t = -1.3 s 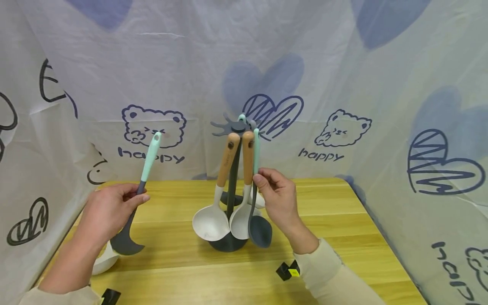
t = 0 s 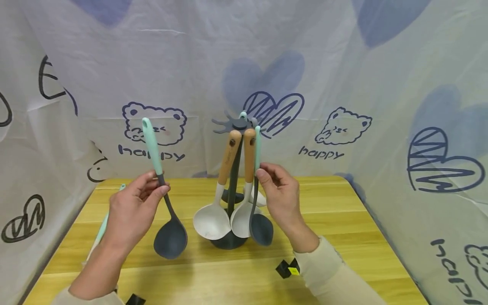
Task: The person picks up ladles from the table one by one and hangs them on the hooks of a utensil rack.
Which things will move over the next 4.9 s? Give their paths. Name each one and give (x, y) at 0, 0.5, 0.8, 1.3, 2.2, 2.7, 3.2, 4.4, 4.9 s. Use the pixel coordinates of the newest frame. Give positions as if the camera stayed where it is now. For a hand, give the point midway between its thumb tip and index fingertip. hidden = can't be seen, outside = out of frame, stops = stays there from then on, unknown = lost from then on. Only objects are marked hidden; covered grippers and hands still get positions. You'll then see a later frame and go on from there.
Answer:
dark gray ladle with mint handle: (165, 193) (176, 187) (181, 182) (191, 180) (197, 178) (199, 177) (203, 176) (212, 175) (208, 175)
left hand: (169, 178) (182, 178) (188, 179) (197, 177) (201, 175) (202, 173) (207, 172) (215, 172) (212, 172)
right hand: (255, 168) (256, 160) (255, 154) (254, 156) (254, 156) (255, 157) (255, 157) (254, 161) (239, 172)

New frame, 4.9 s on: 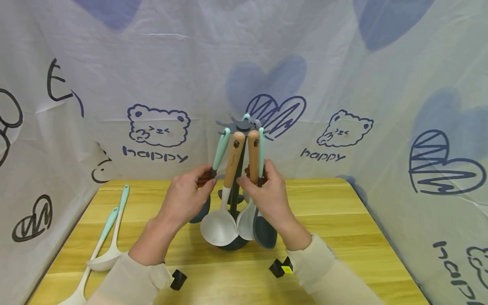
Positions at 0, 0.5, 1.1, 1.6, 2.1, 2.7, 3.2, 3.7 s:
dark gray ladle with mint handle: (212, 176) (211, 176) (210, 176) (215, 181) (219, 186) (226, 192) stops
left hand: (216, 173) (214, 174) (213, 175) (218, 180) (224, 184) (226, 186) (215, 191) (171, 201)
right hand: (242, 173) (235, 176) (235, 176) (237, 177) (236, 179) (232, 181) (249, 165) (250, 169)

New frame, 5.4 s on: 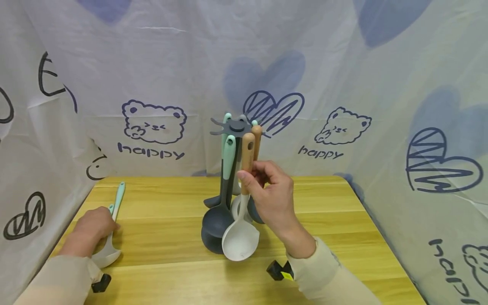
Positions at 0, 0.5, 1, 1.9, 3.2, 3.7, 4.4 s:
white ladle with mint handle: (112, 224) (113, 222) (123, 219) (165, 180) (183, 196) (186, 195) (198, 190)
left hand: (120, 225) (115, 221) (128, 220) (170, 181) (188, 197) (191, 196) (203, 191)

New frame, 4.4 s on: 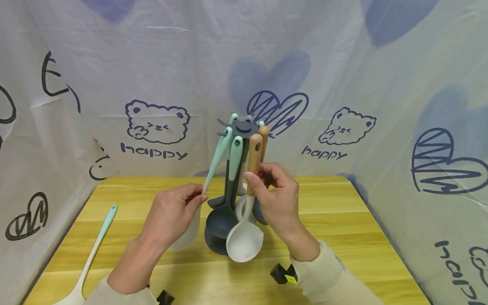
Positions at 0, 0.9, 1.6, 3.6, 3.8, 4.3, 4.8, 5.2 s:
white ladle with mint handle: (204, 191) (214, 192) stops
white spatula with mint handle: hidden hidden hidden (100, 250) (107, 238) (142, 201) (175, 180) (183, 176)
left hand: (208, 192) (217, 195) (191, 194) (111, 244) (117, 233) (152, 191) (181, 176) (189, 173)

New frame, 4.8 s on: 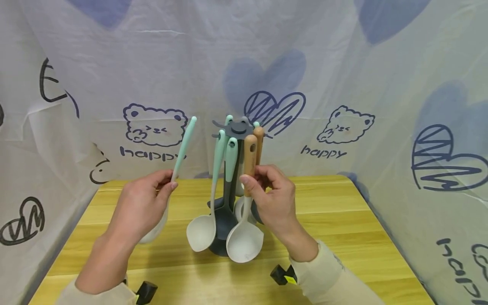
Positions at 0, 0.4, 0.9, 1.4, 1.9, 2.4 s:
white spatula with mint handle: (172, 182) (180, 178) (187, 177) (189, 177) (195, 177) (206, 176)
left hand: (179, 178) (186, 175) (193, 177) (195, 176) (200, 175) (210, 174)

